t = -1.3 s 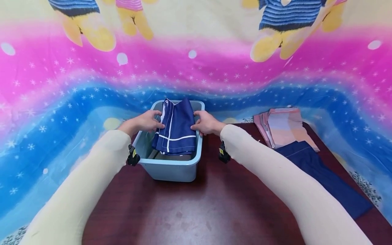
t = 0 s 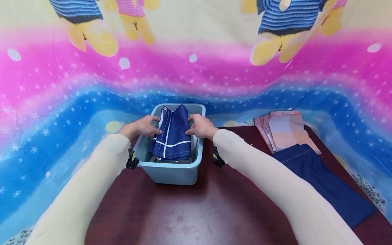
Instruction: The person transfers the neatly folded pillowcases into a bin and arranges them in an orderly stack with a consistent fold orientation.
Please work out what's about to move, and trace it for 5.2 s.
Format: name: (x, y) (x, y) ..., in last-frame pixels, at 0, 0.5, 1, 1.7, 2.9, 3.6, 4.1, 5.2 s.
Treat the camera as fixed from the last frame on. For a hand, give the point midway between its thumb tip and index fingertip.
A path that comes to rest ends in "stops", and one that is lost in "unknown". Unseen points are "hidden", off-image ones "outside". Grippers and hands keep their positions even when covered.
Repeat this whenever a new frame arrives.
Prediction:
navy pillowcase with white stripes: (173, 134) (174, 134) (173, 137) (174, 138) (180, 143) stops
left hand: (163, 126) (162, 128) (163, 130) (164, 131) (166, 129) (166, 129) (170, 131) (178, 143)
right hand: (188, 126) (188, 127) (188, 128) (188, 129) (185, 130) (187, 130) (191, 130) (205, 143)

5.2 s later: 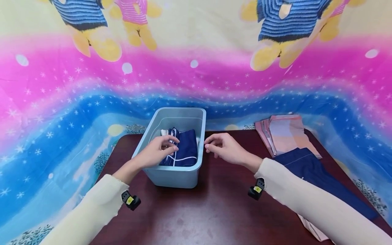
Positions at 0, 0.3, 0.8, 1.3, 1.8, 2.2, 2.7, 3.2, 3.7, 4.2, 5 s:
left hand: (180, 146) (180, 146) (184, 149) (191, 151) (199, 153) (206, 154) (217, 158) (230, 163) (234, 175) (232, 181) (230, 184)
right hand: (207, 146) (210, 148) (217, 150) (225, 151) (232, 152) (241, 150) (249, 151) (255, 153) (266, 156) (284, 156) (316, 158)

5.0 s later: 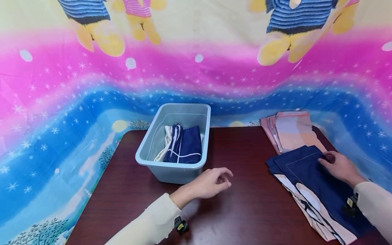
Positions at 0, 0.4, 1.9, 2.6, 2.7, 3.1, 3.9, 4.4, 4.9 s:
navy pillowcase with pink cartoon print: (320, 189) (320, 189) hidden (313, 187) (311, 187) (302, 186) (280, 181) (275, 179) (271, 178)

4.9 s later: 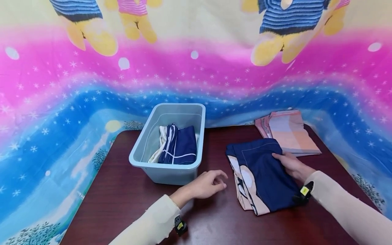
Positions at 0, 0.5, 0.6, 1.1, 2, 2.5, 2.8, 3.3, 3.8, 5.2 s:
left hand: (229, 184) (230, 184) (230, 184) (227, 181) (233, 177) (238, 170) (240, 166) (246, 165) (245, 168) (243, 171)
right hand: (273, 156) (277, 164) stops

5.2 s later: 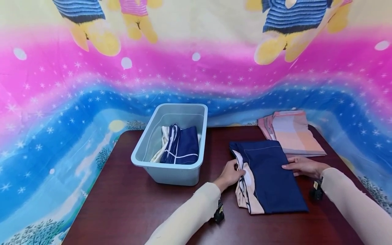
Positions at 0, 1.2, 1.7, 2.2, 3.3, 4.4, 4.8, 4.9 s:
navy pillowcase with pink cartoon print: (266, 176) (267, 176) (266, 176) (264, 176) (262, 173) (261, 166) (259, 161) (257, 160)
left hand: (245, 172) (245, 164) (243, 164) (240, 161) (236, 156) (233, 148) (228, 143) (227, 141)
right hand: (283, 167) (283, 167) (281, 167) (280, 164) (282, 156) (282, 144) (280, 138) (280, 136)

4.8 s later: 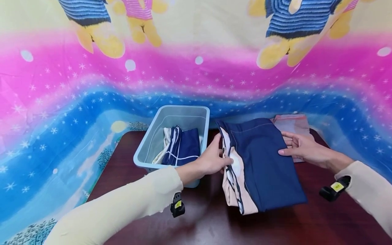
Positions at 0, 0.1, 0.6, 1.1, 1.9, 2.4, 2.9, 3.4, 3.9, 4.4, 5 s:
navy pillowcase with pink cartoon print: (260, 164) (259, 163) (249, 156) (238, 151) (217, 141) (207, 137) (196, 134) (186, 132) (182, 131) (177, 126) (174, 123)
left hand: (230, 145) (229, 144) (218, 137) (208, 130) (191, 121) (182, 116) (173, 113) (166, 111) (163, 110) (160, 105) (159, 104)
right hand: (282, 141) (281, 139) (273, 134) (265, 128) (248, 120) (238, 117) (227, 115) (219, 115) (213, 114) (207, 109) (203, 110)

